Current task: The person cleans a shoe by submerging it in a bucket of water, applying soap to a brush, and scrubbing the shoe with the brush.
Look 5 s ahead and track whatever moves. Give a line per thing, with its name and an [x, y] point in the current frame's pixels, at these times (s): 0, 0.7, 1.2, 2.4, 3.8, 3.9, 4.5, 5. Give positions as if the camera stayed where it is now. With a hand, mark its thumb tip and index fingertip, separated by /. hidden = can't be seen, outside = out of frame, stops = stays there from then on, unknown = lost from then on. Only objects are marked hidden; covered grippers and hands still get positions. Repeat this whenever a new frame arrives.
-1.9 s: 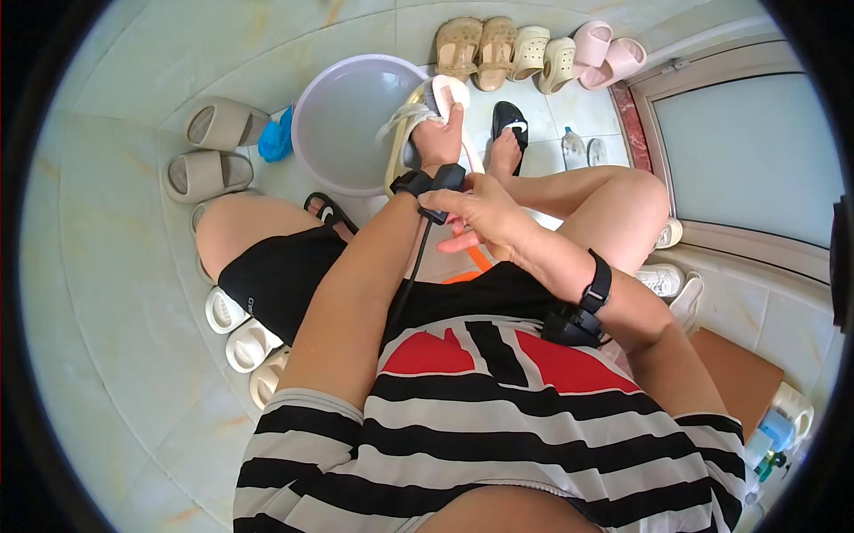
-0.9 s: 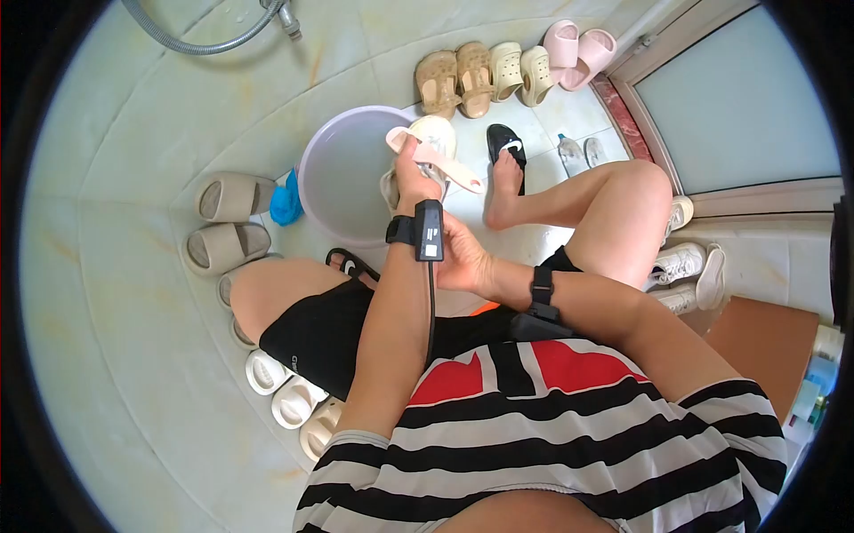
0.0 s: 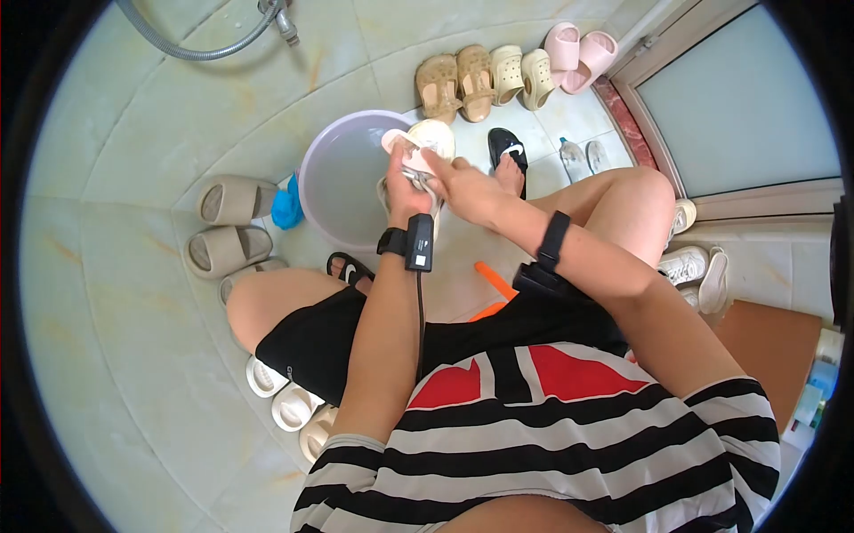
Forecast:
white lace-up sneaker: [420, 159] [420, 162] [423, 165] [418, 158] [434, 162] [430, 160] [436, 165] [444, 166]
pink scrubbing brush: [419, 157] [423, 182] [446, 196] [455, 196] [452, 132] [494, 103] [433, 156] [491, 159]
left hand: [396, 142]/[412, 137] [391, 160]/[420, 147] [396, 159]/[428, 144] [375, 155]/[407, 138] [467, 168]/[464, 165] [475, 166]/[475, 161] [478, 163]/[474, 150] [479, 177]/[466, 163]
right hand: [438, 180]/[434, 155] [442, 211]/[427, 169] [471, 215]/[446, 182] [478, 218]/[463, 176] [486, 150]/[462, 128] [503, 127]/[489, 106] [471, 165]/[442, 146] [513, 170]/[501, 161]

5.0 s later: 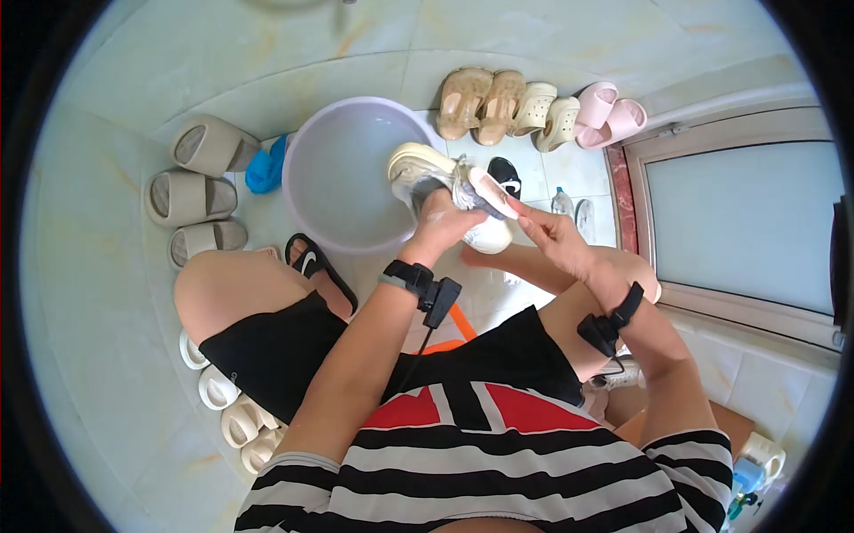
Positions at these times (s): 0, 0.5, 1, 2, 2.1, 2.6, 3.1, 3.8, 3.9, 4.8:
white lace-up sneaker: [450, 191] [458, 192] [466, 198] [432, 186] [431, 183] [433, 181] [438, 186] [483, 145] [486, 164] [449, 156]
pink scrubbing brush: [502, 203] [469, 175] [471, 136] [430, 171] [449, 204] [451, 201] [454, 186] [523, 182] [529, 152] [474, 95]
left hand: [483, 216]/[473, 195] [459, 205]/[439, 156] [469, 207]/[453, 161] [422, 191]/[409, 144] [420, 189]/[402, 147] [421, 192]/[414, 147] [426, 192]/[417, 145] [497, 183]/[498, 149] [511, 176]/[513, 150] [444, 164]/[456, 142]
right hand: [521, 223]/[510, 207] [482, 199]/[477, 173] [479, 161]/[479, 131] [439, 191]/[428, 159] [462, 226]/[451, 192] [464, 233]/[457, 188] [475, 210]/[463, 174] [535, 227]/[536, 185] [540, 202]/[540, 155] [493, 131]/[492, 93]

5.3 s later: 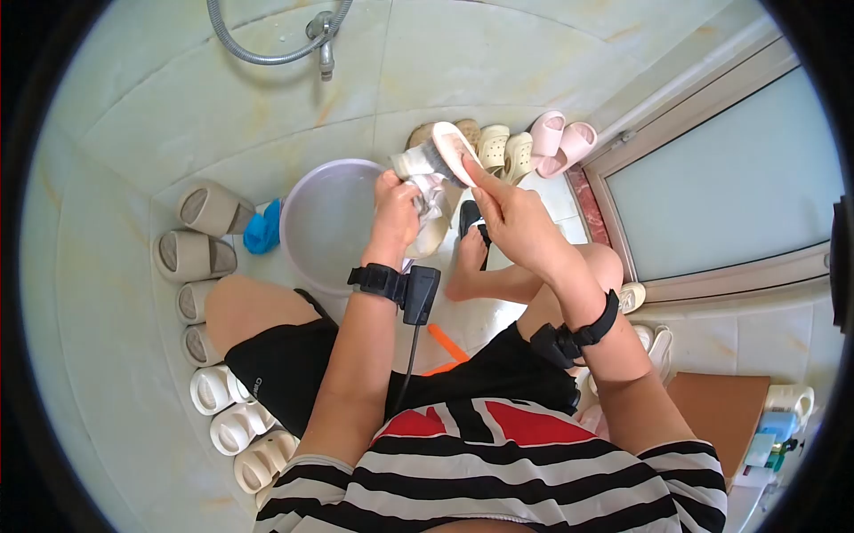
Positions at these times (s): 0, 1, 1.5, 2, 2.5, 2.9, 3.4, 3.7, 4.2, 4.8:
white lace-up sneaker: [427, 192] [412, 187] [409, 189] [402, 189] [404, 183] [403, 188] [411, 178] [402, 193] [398, 199] [392, 200]
pink scrubbing brush: [463, 161] [432, 150] [437, 199] [420, 151] [433, 187] [424, 156] [460, 151] [464, 206] [423, 190] [450, 217]
left hand: [430, 172]/[433, 160] [374, 158]/[423, 150] [373, 159]/[423, 152] [382, 162]/[421, 152] [382, 163]/[416, 160] [382, 176]/[421, 166] [442, 180]/[442, 167] [453, 222]/[438, 192] [433, 240]/[436, 219] [424, 235]/[421, 220]
right hand: [481, 194]/[473, 165] [449, 200]/[443, 158] [460, 267]/[452, 190] [440, 200]/[436, 148] [455, 246]/[446, 182] [441, 197]/[435, 148] [477, 179]/[476, 156] [478, 231]/[475, 204] [432, 203]/[425, 182] [466, 233]/[453, 212]

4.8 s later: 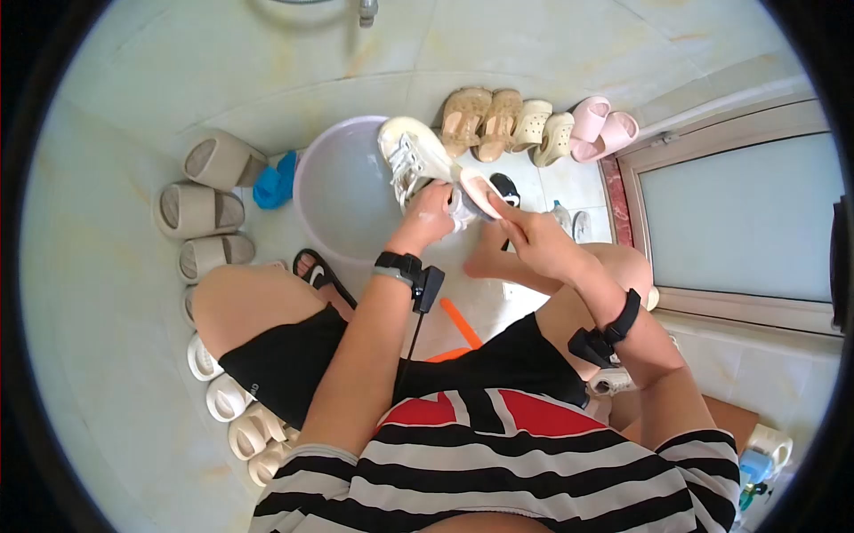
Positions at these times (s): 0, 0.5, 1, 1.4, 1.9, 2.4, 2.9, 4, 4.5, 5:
white lace-up sneaker: [423, 169] [433, 165] [435, 165] [440, 168] [439, 167] [428, 174] [413, 166] [373, 184] [367, 188] [359, 193]
pink scrubbing brush: [490, 201] [481, 195] [465, 146] [462, 137] [469, 143] [462, 188] [450, 185] [416, 184] [395, 196] [387, 200]
left hand: [453, 212]/[453, 195] [460, 215]/[463, 211] [458, 216]/[471, 197] [413, 191]/[425, 168] [428, 153]/[419, 152] [425, 155]/[413, 159] [363, 163]/[377, 175] [371, 193]/[381, 180] [372, 205]/[378, 188] [354, 196]/[364, 187]
right hand: [505, 222]/[493, 195] [494, 214]/[482, 189] [459, 180]/[476, 141] [479, 166]/[473, 137] [476, 169]/[475, 145] [475, 197]/[479, 195] [436, 163]/[440, 167] [439, 206]/[432, 190] [400, 210]/[396, 194] [395, 208]/[392, 204]

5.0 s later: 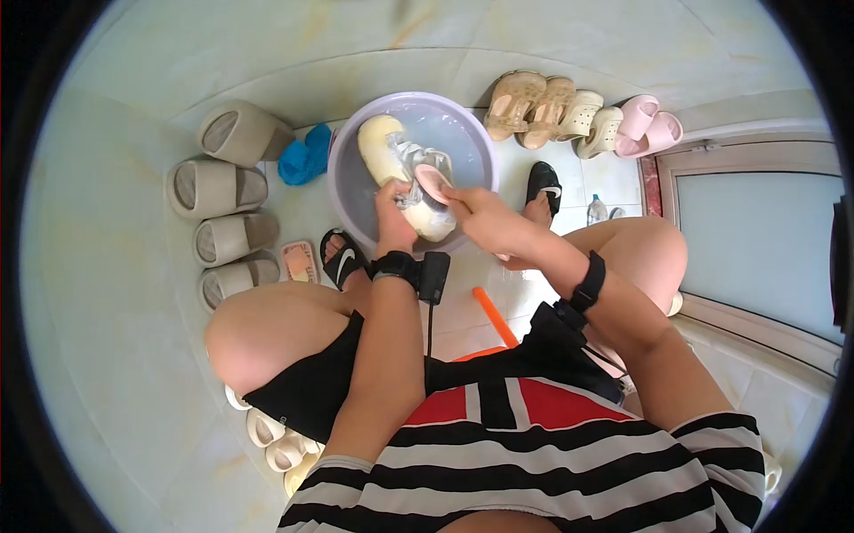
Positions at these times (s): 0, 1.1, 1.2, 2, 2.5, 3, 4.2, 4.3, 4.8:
pink scrubbing brush: [442, 191] [434, 199] [433, 177] [433, 202] [423, 178] [419, 164] [450, 207] [440, 188] [462, 162]
left hand: [400, 181]/[409, 170] [398, 171]/[417, 168] [411, 171]/[422, 168] [383, 169]/[404, 168] [392, 166]/[405, 162] [406, 170]/[419, 169] [413, 185]/[395, 173] [414, 189]/[394, 174] [437, 204]/[396, 162]
right hand: [452, 201]/[445, 195] [441, 220]/[437, 201] [437, 200]/[437, 175] [442, 212]/[436, 208] [428, 185]/[421, 176] [420, 169]/[414, 162] [462, 236]/[455, 221] [447, 212]/[445, 198] [451, 155]/[451, 178]

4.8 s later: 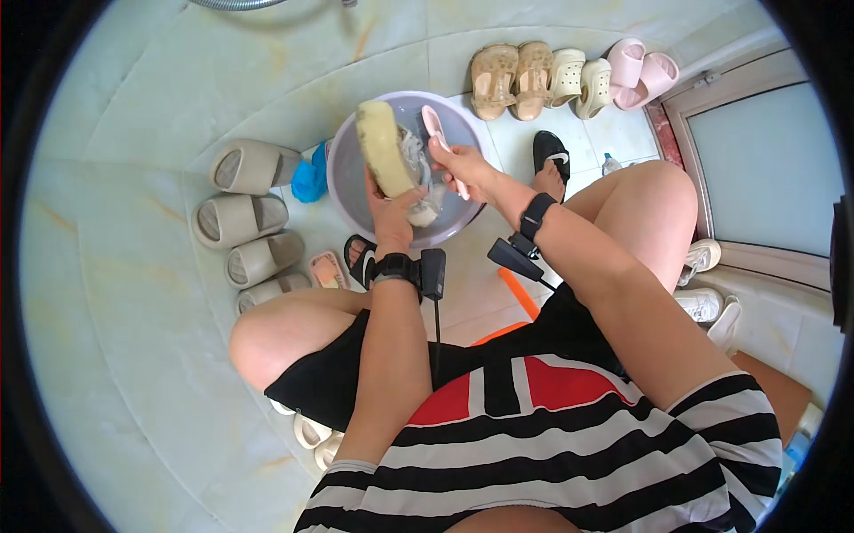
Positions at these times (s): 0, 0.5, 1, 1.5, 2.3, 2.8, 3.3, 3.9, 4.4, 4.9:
white lace-up sneaker: [392, 163] [398, 164] [396, 182] [409, 188] [404, 190] [405, 189] [414, 203] [413, 188] stops
pink scrubbing brush: [442, 147] [441, 146] [429, 163] [433, 143] [408, 174] [416, 182] [427, 179] [422, 165] [419, 158] [416, 155]
left hand: [425, 191]/[382, 160] [412, 201]/[386, 170] [353, 175]/[371, 175] [398, 176]/[416, 176] [388, 188]/[412, 178] [386, 183]/[407, 174] [387, 183]/[402, 177] [399, 181]/[414, 176] [404, 182]/[416, 178] [405, 185]/[418, 179]
right hand: [428, 142]/[436, 164] [423, 168]/[429, 161] [421, 188]/[433, 167] [435, 185]/[427, 162] [415, 177]/[412, 181] [429, 181]/[425, 182] [420, 178]/[416, 181] [428, 168]/[423, 171] [413, 164]/[411, 156] [424, 165]/[413, 145]

